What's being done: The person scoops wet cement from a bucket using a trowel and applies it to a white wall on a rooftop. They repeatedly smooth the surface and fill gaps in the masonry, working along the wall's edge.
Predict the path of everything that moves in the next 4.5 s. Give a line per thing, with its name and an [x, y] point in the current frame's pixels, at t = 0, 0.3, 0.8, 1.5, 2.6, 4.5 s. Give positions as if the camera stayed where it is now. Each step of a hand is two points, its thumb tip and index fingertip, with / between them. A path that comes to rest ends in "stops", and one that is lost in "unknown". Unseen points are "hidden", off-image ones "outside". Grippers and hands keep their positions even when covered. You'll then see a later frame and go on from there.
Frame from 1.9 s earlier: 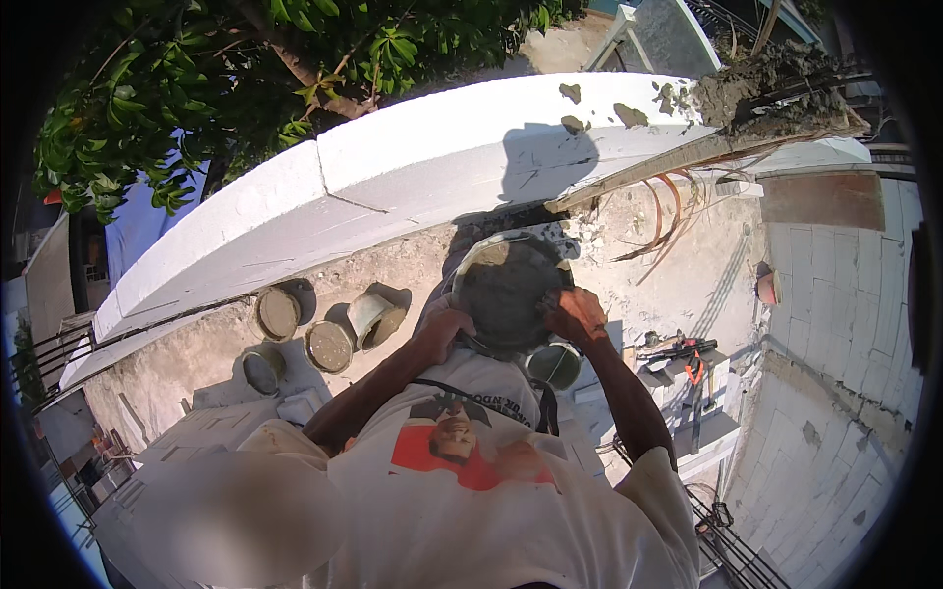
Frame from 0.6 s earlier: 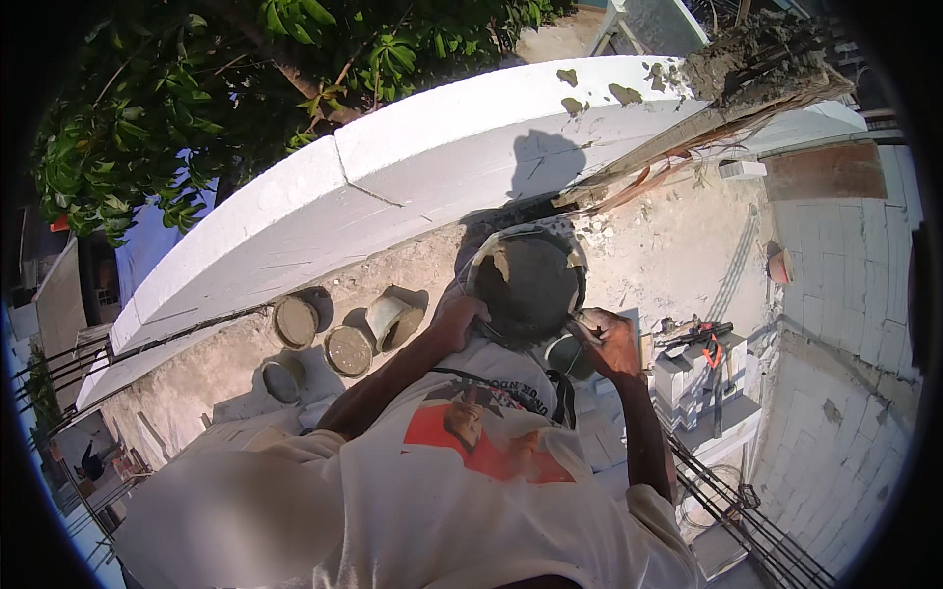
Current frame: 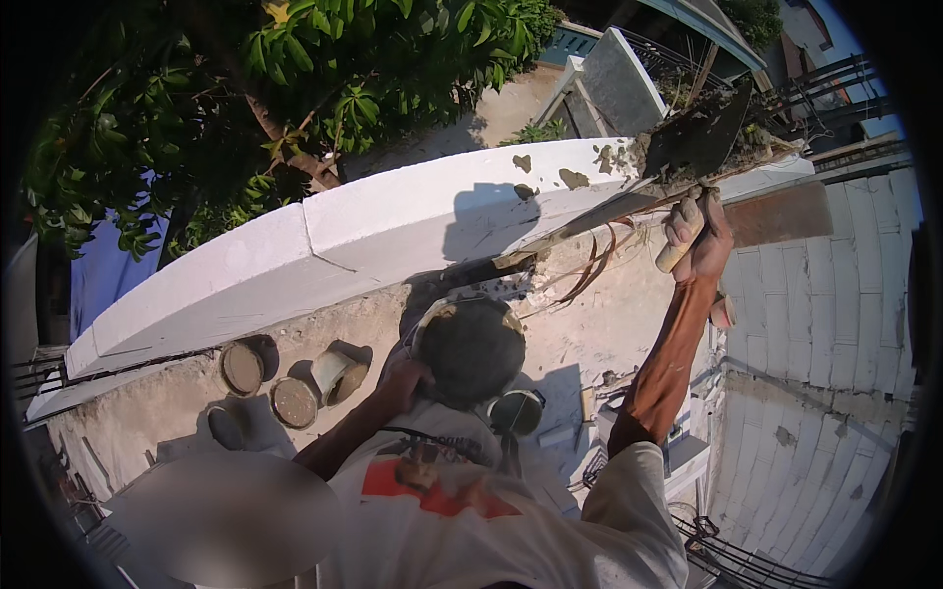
wooden-handled trowel: [697, 159] [635, 224] [509, 362] [487, 378] [729, 175] [489, 383]
left hand: [424, 382]/[426, 373] [427, 376]/[428, 370] [444, 383]/[447, 371] [434, 391]/[432, 383] [427, 385]/[428, 376] [436, 388]/[438, 381]
right hand: [712, 198]/[695, 194] [649, 278]/[655, 266] [521, 350]/[525, 347] [502, 397]/[511, 383] [718, 228]/[708, 225] [503, 405]/[513, 394]

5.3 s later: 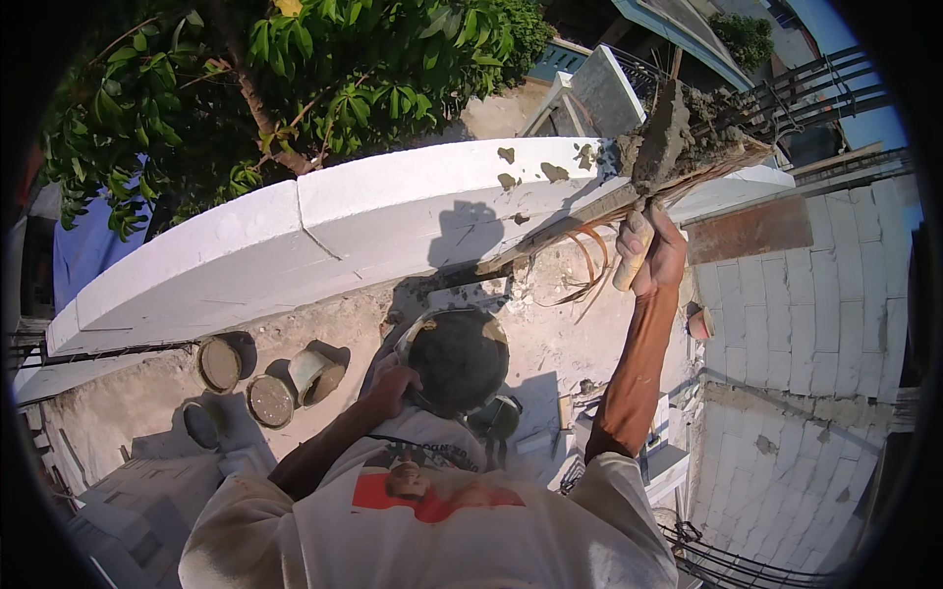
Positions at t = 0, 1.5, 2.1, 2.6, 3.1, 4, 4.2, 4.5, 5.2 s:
bucket of wet cement: [455, 359] [448, 362] [439, 368] [440, 363] [435, 367] [446, 363] [444, 359] [437, 368] [438, 367]
wooden-handled trowel: [654, 165] [468, 379] [472, 373] [656, 162] [499, 343] [465, 380] [461, 378] [467, 357] [582, 245]
right hand: [655, 206]/[637, 206] [471, 400]/[480, 389] [506, 399]/[511, 392] [666, 194]/[655, 194] [538, 365]/[544, 351] [474, 401]/[483, 386] [484, 398]/[492, 385] [503, 385]/[508, 375] [601, 302]/[605, 290]

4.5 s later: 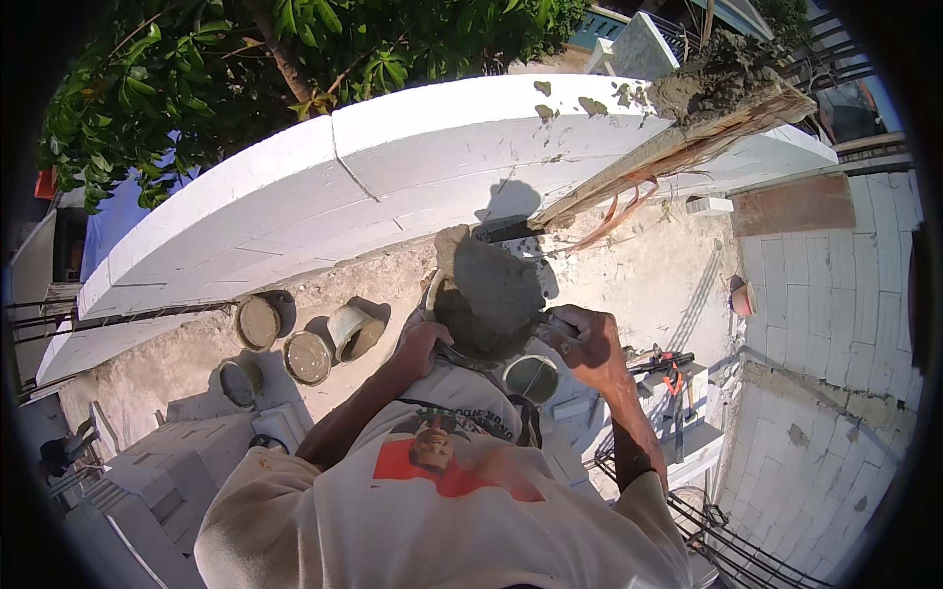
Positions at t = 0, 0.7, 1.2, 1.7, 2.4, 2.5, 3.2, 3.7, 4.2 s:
bucket of wet cement: [479, 315] [480, 315] [486, 325] [486, 320] [478, 315] [482, 311] [484, 319] [491, 332] [490, 324]
wooden-handled trowel: [510, 299] [632, 183] [518, 330] [502, 333] [529, 245] [602, 159] [547, 301] [524, 352] [502, 345]
left hand: [448, 335]/[449, 317] [443, 345]/[445, 338] [450, 353]/[457, 336] [446, 346]/[450, 338] [441, 339]/[444, 325] [441, 338]/[443, 325] [444, 344]/[448, 327] stops
right hand: [546, 330]/[552, 321] [651, 244]/[655, 232] [526, 323]/[533, 320] [508, 357]/[520, 344] [579, 288]/[572, 290] [634, 211]/[618, 213] [562, 323]/[568, 318] [537, 362]/[538, 349] [508, 368]/[519, 355]

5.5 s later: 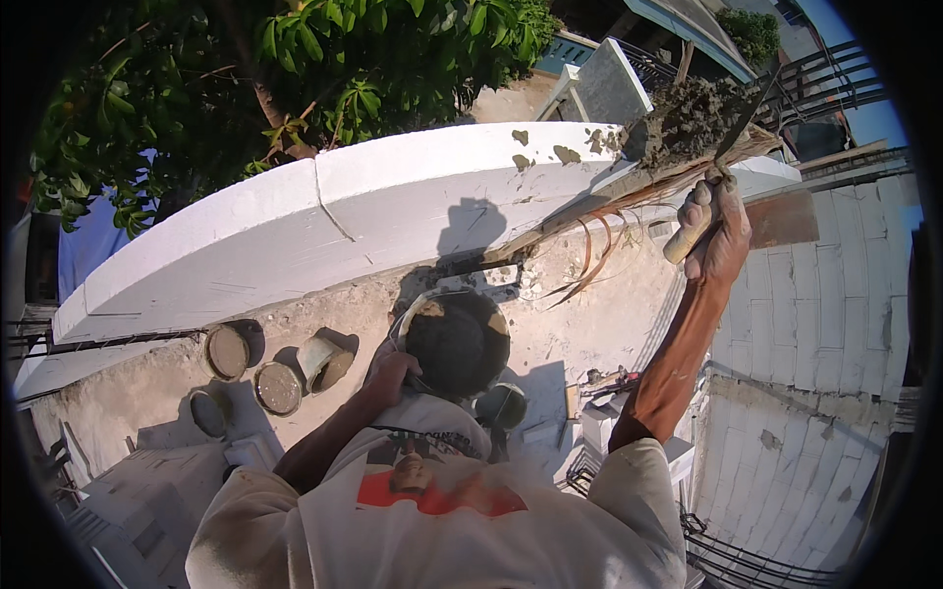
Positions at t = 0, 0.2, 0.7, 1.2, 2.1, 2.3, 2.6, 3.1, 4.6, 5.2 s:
bucket of wet cement: [454, 343] [456, 338] [491, 346] [485, 338] [423, 326] [413, 321] [443, 315] [495, 329] [427, 307] [488, 326]
wooden-handled trowel: [731, 143] [635, 221] [504, 363] [488, 349] [673, 157] [732, 126] [523, 312] [498, 359] [670, 193] [495, 353]
left hand: [413, 371]/[414, 359] [424, 348]/[423, 345] [456, 334]/[453, 328] [443, 317]/[441, 316] [387, 318]/[386, 308] [387, 313]/[385, 302] [413, 303]/[412, 300] [469, 304]/[488, 291] [394, 292]/[395, 293] [467, 301]/[459, 287]
right hand: [721, 188]/[705, 176] [635, 287]/[638, 279] [515, 369]/[523, 365] [477, 375]/[486, 367] [670, 204]/[657, 201] [726, 178]/[711, 170] [544, 360]/[558, 341] [480, 377]/[495, 376] [649, 252]/[643, 252] [483, 381]/[492, 378]

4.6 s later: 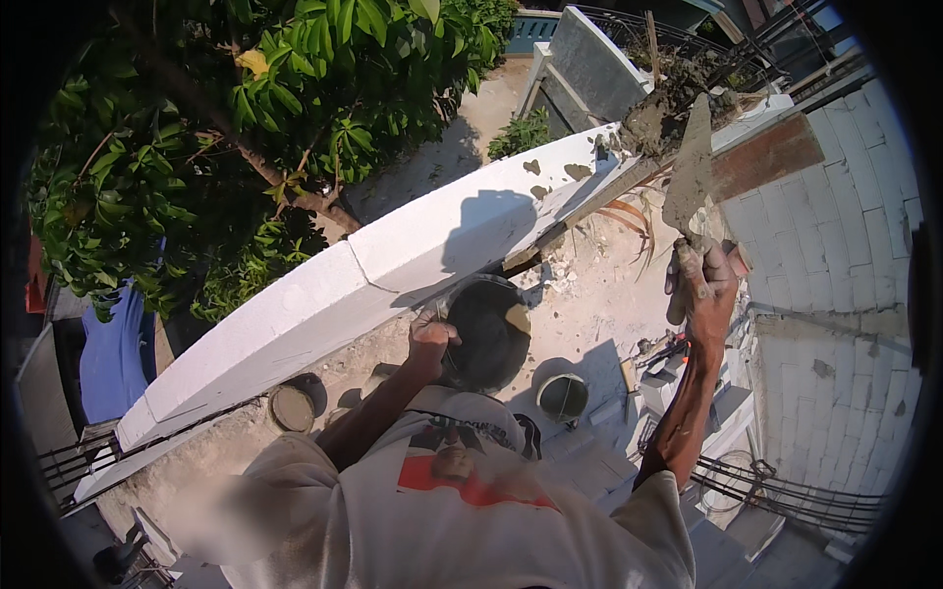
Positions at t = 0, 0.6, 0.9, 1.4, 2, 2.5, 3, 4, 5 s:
bucket of wet cement: [483, 333] [545, 342] [556, 336] [517, 324] [479, 334] [540, 334] [562, 337] [472, 331] [559, 335]
wooden-handled trowel: [688, 191] [555, 360] [549, 365] [537, 343] [736, 130] [563, 351] [550, 366] [650, 157] [554, 353]
left hand: [449, 327]/[450, 327] [521, 324]/[511, 313] [531, 315]/[529, 300] [485, 296]/[487, 291] [453, 328]/[458, 317] [516, 324]/[512, 311] [532, 321]/[527, 304] [437, 315]/[440, 308] [526, 318]/[519, 306]
right hand: [679, 254]/[673, 252] [548, 388]/[556, 383] [541, 389]/[549, 382] [563, 381]/[568, 376] [743, 192]/[726, 183] [568, 370]/[573, 368] [546, 385]/[550, 377] [669, 210]/[656, 213] [560, 385]/[575, 369]

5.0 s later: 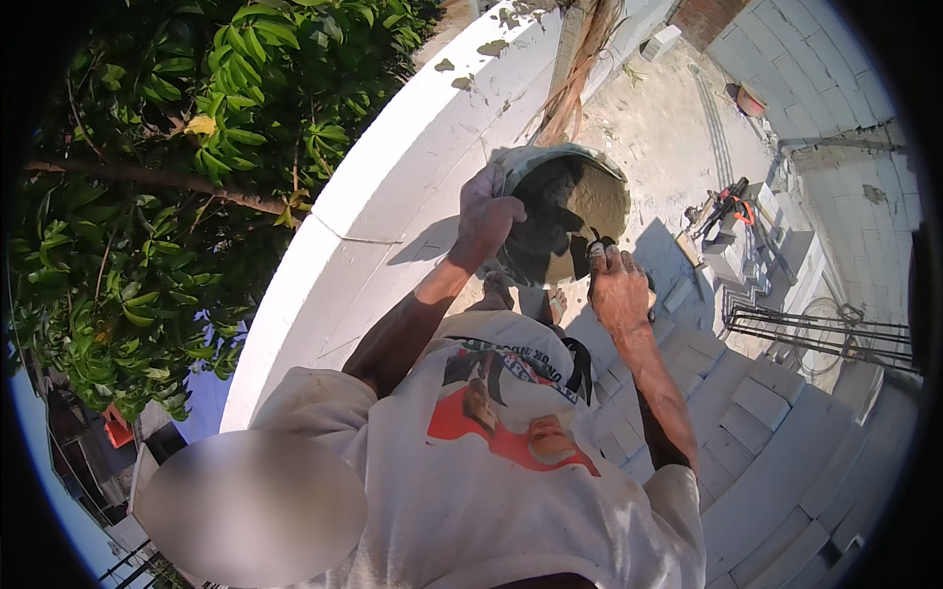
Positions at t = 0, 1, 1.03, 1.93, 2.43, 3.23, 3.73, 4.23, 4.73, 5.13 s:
bucket of wet cement: [561, 214] [555, 197] [550, 195] [500, 241] [562, 205] [589, 184] [553, 176] [502, 231] [525, 208] [580, 191]
wooden-handled trowel: [575, 239] [550, 240] [547, 239] outside [594, 209] [581, 233] [553, 211] outside [581, 155] [567, 225]
left hand: [520, 210]/[506, 201] [500, 180]/[505, 170] [495, 181]/[501, 172] [470, 251]/[460, 249] [524, 202]/[509, 193] [541, 210]/[509, 194] [493, 169]/[490, 185] [472, 233]/[457, 243] [499, 210]/[487, 201] [537, 185]/[526, 174]
right hand: [595, 270]/[603, 247] [570, 278]/[580, 265] [571, 278]/[579, 264] outside [609, 236]/[609, 216] [595, 255]/[594, 247] [587, 259]/[585, 253] [609, 33]/[595, 40] [628, 209]/[621, 182] [606, 259]/[604, 239]

